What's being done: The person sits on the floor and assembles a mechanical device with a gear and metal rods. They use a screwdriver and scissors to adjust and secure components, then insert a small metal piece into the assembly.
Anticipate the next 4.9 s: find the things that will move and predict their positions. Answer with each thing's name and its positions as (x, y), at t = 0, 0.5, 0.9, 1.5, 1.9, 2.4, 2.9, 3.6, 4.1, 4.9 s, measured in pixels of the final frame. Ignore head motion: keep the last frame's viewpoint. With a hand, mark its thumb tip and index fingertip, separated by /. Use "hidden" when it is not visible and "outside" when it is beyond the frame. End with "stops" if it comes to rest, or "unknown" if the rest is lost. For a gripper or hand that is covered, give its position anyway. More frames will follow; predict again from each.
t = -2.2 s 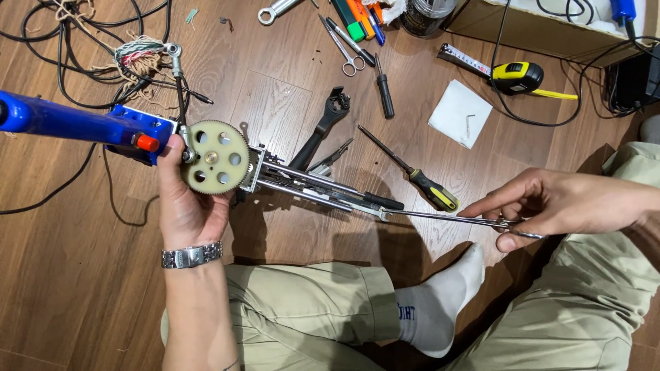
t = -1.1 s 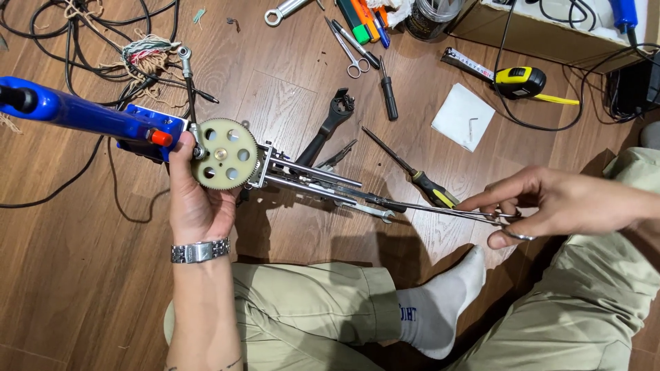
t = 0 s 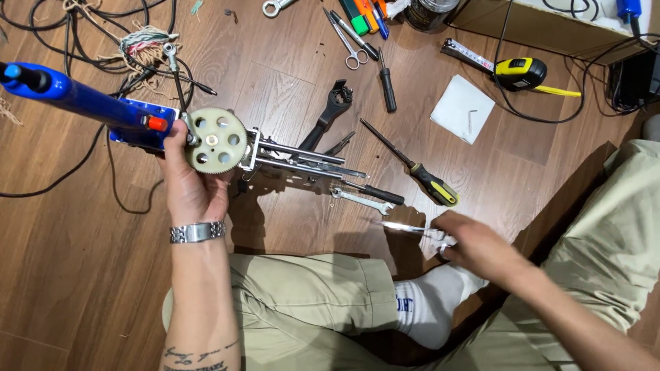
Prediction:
steel scissor-handled forceps: (418, 230) (407, 234) (397, 238) stops
tiny metal piece: (332, 204) (332, 204) (346, 198) (379, 183) (374, 180) (374, 180) (374, 184) stops
left hand: (182, 119)/(185, 130) (183, 116)/(196, 124) (185, 117)/(200, 123) (187, 118)/(206, 121) (186, 119)/(206, 120) (188, 119)/(208, 120) stops
right hand: (445, 255)/(432, 226) (369, 226)/(361, 220) (330, 213)/(325, 208) (385, 184)/(385, 171) (378, 186)/(380, 172) (377, 187)/(379, 174) (376, 189)/(378, 176) (377, 194)/(381, 180) (375, 190)/(376, 177) (377, 192)/(375, 182)

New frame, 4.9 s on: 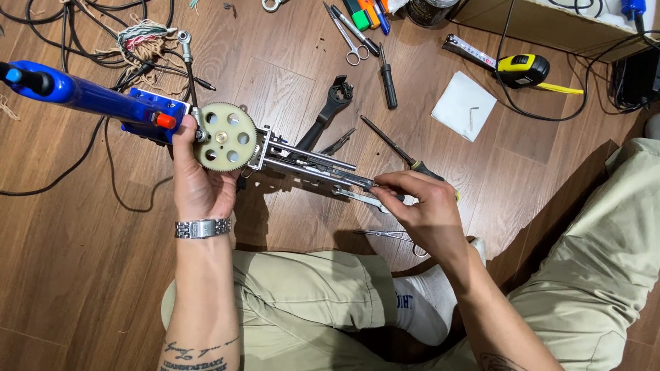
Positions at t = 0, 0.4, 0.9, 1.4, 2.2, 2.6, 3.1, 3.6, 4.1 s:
tiny metal piece: (373, 184) (375, 184) (370, 184) (365, 184) (367, 186) (365, 186) (365, 184) (388, 175) (380, 181)
left hand: (189, 114)/(209, 115) (189, 114)/(209, 115) (189, 115)/(210, 116) (193, 114)/(205, 113) (202, 118)/(197, 119) (205, 118)/(201, 119) (202, 118)/(201, 116) (196, 116)/(206, 115) (193, 115)/(207, 115)
right hand: (375, 190)/(374, 179) (378, 190)/(378, 177) (374, 187)/(371, 181) (367, 190)/(361, 182) (369, 195)/(368, 187) (365, 198)/(368, 190) (362, 194)/(366, 179) (387, 179)/(389, 169) (381, 188)/(384, 174)

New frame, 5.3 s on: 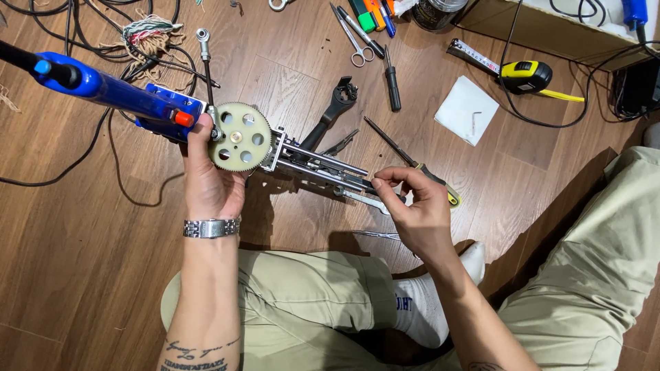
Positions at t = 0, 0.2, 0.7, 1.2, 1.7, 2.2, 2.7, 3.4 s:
blue tufting gun with gear and metal rods: (236, 137) (237, 137) (234, 132) (218, 122) (190, 110) (196, 114) (210, 117) (218, 119)
left hand: (204, 114)/(219, 113) (206, 116)/(216, 114) (200, 111)/(198, 116) (175, 106)/(200, 104) (152, 107)/(160, 117) (154, 108)/(174, 102) (168, 115)/(190, 98) (177, 120)/(194, 95)
right hand: (374, 182)/(377, 175) (371, 182)/(373, 176) (408, 146)/(409, 140) (428, 52)/(428, 42) (422, 64)/(422, 64) (401, 82)/(400, 73) (394, 113)/(391, 103) (383, 135)/(385, 122)

